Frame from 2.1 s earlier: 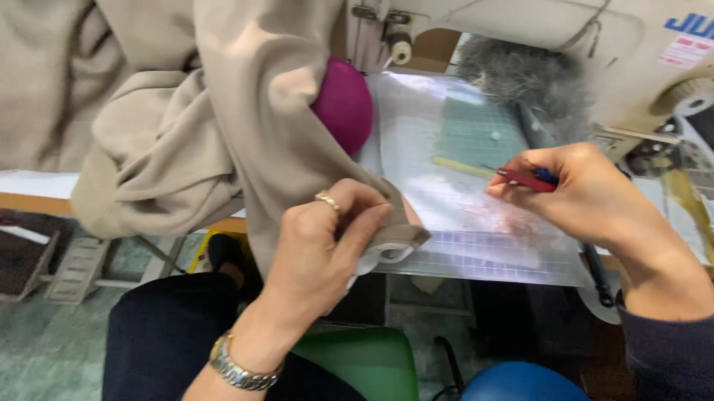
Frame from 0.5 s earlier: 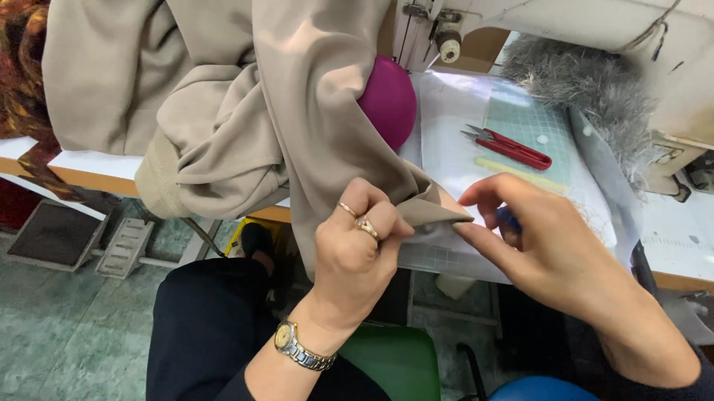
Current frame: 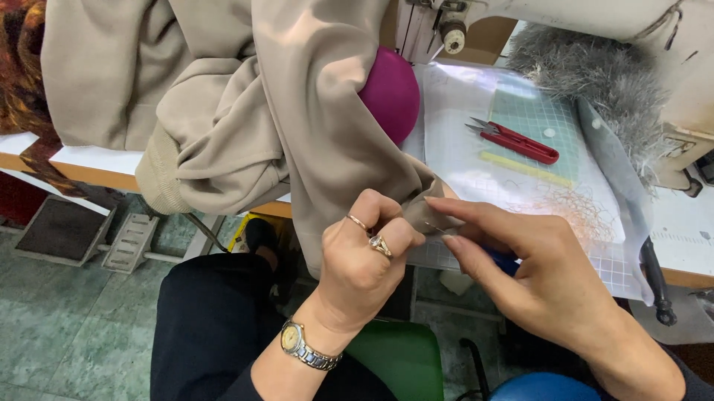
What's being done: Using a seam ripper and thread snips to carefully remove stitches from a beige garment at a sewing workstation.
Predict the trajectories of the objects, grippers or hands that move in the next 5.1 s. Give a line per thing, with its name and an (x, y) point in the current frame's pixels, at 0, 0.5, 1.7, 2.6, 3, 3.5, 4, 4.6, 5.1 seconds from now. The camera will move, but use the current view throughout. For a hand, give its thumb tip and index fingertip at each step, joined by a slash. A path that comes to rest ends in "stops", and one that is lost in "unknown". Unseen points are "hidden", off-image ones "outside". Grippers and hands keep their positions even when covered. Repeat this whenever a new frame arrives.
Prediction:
blue seam ripper: (499, 257) (492, 254) (506, 225) (504, 247) (505, 250) (503, 251) (455, 229) (474, 235) (489, 240)
left hand: (396, 215)/(412, 234) (403, 216)/(415, 236) (395, 218)/(397, 235) (399, 222)/(410, 244) (397, 222)/(408, 247) (398, 222)/(405, 249) (397, 220)/(406, 243) (443, 231)/(444, 228) (434, 226)/(419, 238)
right hand: (450, 247)/(431, 205) (446, 240)/(427, 205) (450, 248)/(451, 215) (462, 235)/(440, 207) (459, 236)/(437, 218) (458, 236)/(438, 219) (460, 230)/(430, 213) (450, 213)/(439, 230) (436, 258)/(453, 252)

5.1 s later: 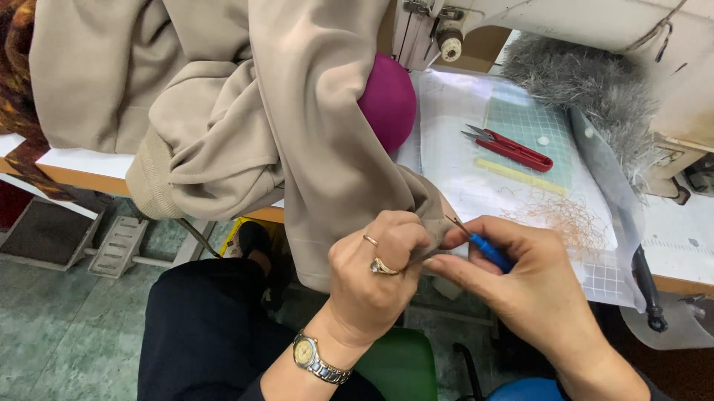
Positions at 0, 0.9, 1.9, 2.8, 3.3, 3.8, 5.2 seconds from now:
beige garment: (269, 116) (270, 117) (270, 116) (285, 116) (285, 116) (284, 116) (274, 119)
blue seam ripper: (485, 247) (518, 225) (509, 238) (612, 194) (641, 186) (572, 218) (483, 216)
left hand: (432, 234)/(417, 246) (406, 230)/(414, 251) (408, 233)/(413, 253) (415, 246)/(418, 241) (424, 241)/(440, 229) (421, 211)/(446, 191) (416, 203)/(398, 243)
right hand: (432, 265)/(450, 259) (479, 220)/(486, 227) (465, 233)/(477, 233) (579, 202)/(566, 180) (614, 183)/(589, 175) (515, 206)/(501, 191) (450, 215)/(456, 219)

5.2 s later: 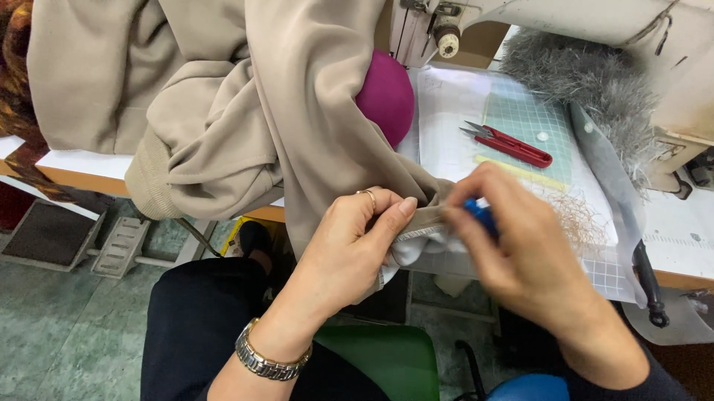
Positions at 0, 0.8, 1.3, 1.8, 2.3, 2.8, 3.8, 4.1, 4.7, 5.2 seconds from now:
red thread snips: (510, 146) (510, 146) (510, 146) (510, 146) (510, 146) (510, 146) (509, 111) (531, 165) (556, 183) (607, 173)
blue seam ripper: (480, 213) (516, 206) (514, 208) (511, 230) (508, 252) (513, 220) (526, 115) (555, 187) (572, 192) (624, 178)
left hand: (412, 200)/(394, 241) (416, 204)/(411, 232) (416, 221)/(424, 214) (413, 194)/(412, 205) (408, 194)/(407, 205) (428, 208)/(427, 216) (434, 222)/(428, 222) (431, 214)/(427, 216) (427, 213)/(424, 222) (434, 208)/(437, 206)
right hand: (447, 212)/(452, 216) (473, 208)/(484, 215) (477, 203)/(489, 213) (494, 205)/(476, 205) (468, 229)/(453, 216) (458, 218)/(462, 216) (514, 120)/(524, 116) (511, 172)/(512, 196) (511, 198)/(513, 203) (573, 173)/(617, 205)

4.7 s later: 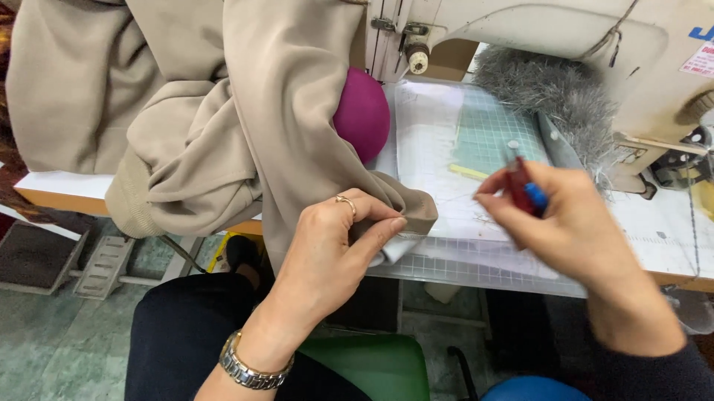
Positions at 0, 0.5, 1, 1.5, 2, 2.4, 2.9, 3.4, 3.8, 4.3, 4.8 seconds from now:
red thread snips: (521, 188) (570, 177) (441, 226) (434, 236) (459, 231) (465, 229) (563, 192) (461, 233) (457, 145) (441, 152) (441, 152)
blue seam ripper: (535, 196) (583, 182) (482, 233) (467, 232) (494, 227) (494, 228) (586, 195) (480, 232) (477, 153) (502, 170) (475, 202)
left hand: (401, 221)/(398, 229) (406, 216)/(409, 213) (390, 206)/(388, 221) (393, 211)/(391, 222) (411, 222)/(403, 227) (420, 231)/(416, 224) (400, 229)/(395, 223) (384, 255)/(376, 238) (358, 227)/(371, 252) (370, 236)/(366, 246) (346, 235)/(361, 262)
right hand: (481, 204)/(484, 208) (538, 178)/(579, 207) (444, 233)/(445, 239) (419, 246)/(436, 249) (427, 241)/(438, 234) (448, 240)/(450, 231) (551, 199)/(544, 194) (434, 242)/(438, 239) (452, 150)/(466, 155) (463, 162)/(443, 165) (445, 189)/(420, 176)

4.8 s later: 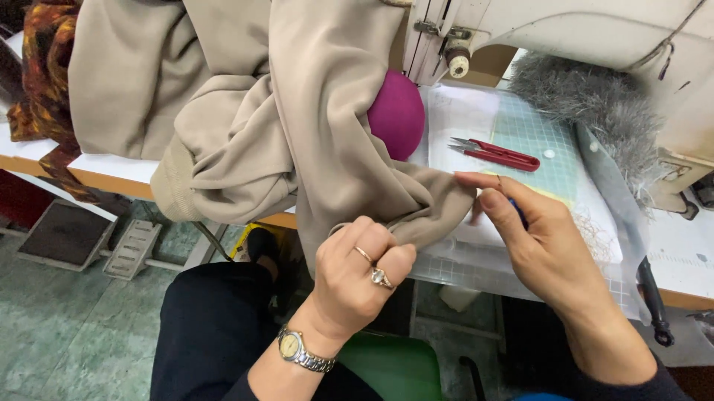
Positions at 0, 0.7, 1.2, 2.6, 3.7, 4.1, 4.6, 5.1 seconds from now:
red thread snips: (498, 155) (498, 155) (498, 155) (498, 155) (518, 180) (488, 238) (493, 234) (550, 213)
blue seam ripper: (514, 207) (480, 275) (481, 275) (488, 227) (547, 192) (531, 209) (509, 232) (575, 214)
left hand: (384, 231)/(398, 259) (394, 232)/(392, 263) (393, 233)/(393, 264) (441, 237)/(432, 229) (418, 216)/(417, 220) (423, 217)/(421, 217) (424, 215)/(421, 214) (438, 221)/(438, 221)
right hand: (485, 192)/(457, 179) (439, 264)/(418, 231) (440, 261)/(419, 231) (456, 224)/(460, 225) (509, 196)/(510, 186) (464, 246)/(448, 225) (457, 242)/(466, 241) (511, 227)/(507, 215)

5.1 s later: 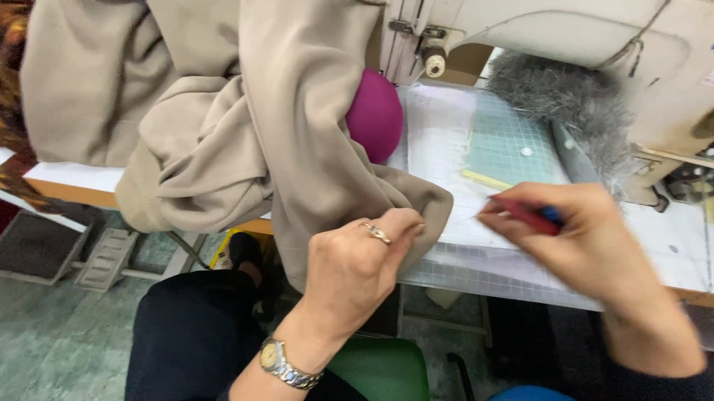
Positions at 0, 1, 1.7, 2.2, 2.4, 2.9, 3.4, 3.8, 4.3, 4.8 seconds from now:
red thread snips: (524, 214) (592, 172) (507, 155) stops
blue seam ripper: (550, 214) (618, 168) (534, 223) (460, 271) (454, 268) (439, 224) (429, 235) (525, 206) (467, 239) (497, 211)
left hand: (415, 225)/(415, 225) (412, 251)/(400, 232) (392, 223)/(389, 248) (383, 217)/(384, 247) (383, 217)/(384, 247) (381, 216)/(378, 251) (381, 219)/(378, 250) (373, 220)/(371, 245) (380, 218)/(381, 225) (363, 217)/(360, 232)
right hand: (488, 228)/(484, 215) (554, 181)/(573, 194) (532, 138)/(518, 125) (421, 261)/(404, 217) (417, 260)/(401, 217) (444, 227)/(422, 212) (412, 239)/(416, 228) (492, 195)/(504, 201) (424, 241)/(432, 247) (458, 200)/(463, 203)

